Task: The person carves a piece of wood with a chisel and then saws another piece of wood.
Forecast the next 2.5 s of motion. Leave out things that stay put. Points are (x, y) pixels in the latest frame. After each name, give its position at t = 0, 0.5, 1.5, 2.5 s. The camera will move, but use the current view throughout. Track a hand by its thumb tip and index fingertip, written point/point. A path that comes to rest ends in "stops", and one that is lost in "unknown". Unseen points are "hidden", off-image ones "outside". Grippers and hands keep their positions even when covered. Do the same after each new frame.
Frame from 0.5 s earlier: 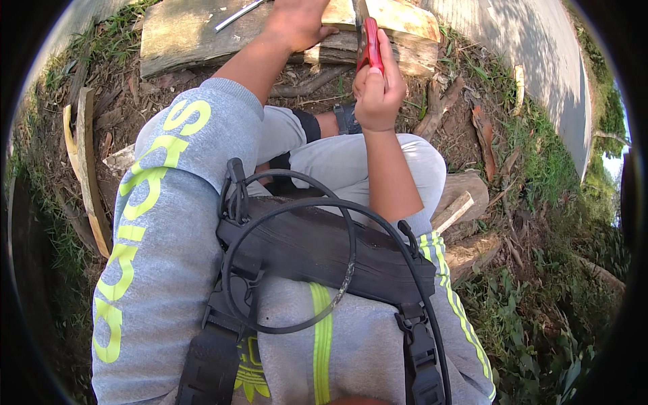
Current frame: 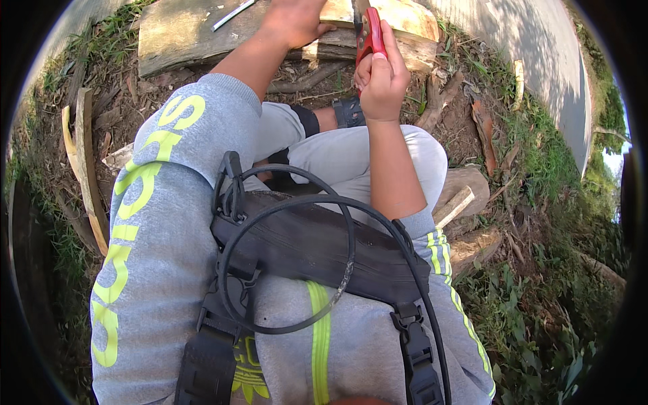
hand saw with red handle: (366, 19) (375, 67) (378, 74) (371, 10)
right hand: (378, 67)/(382, 34) (392, 114)/(393, 77) (389, 126)/(394, 87) (388, 63)/(391, 34)

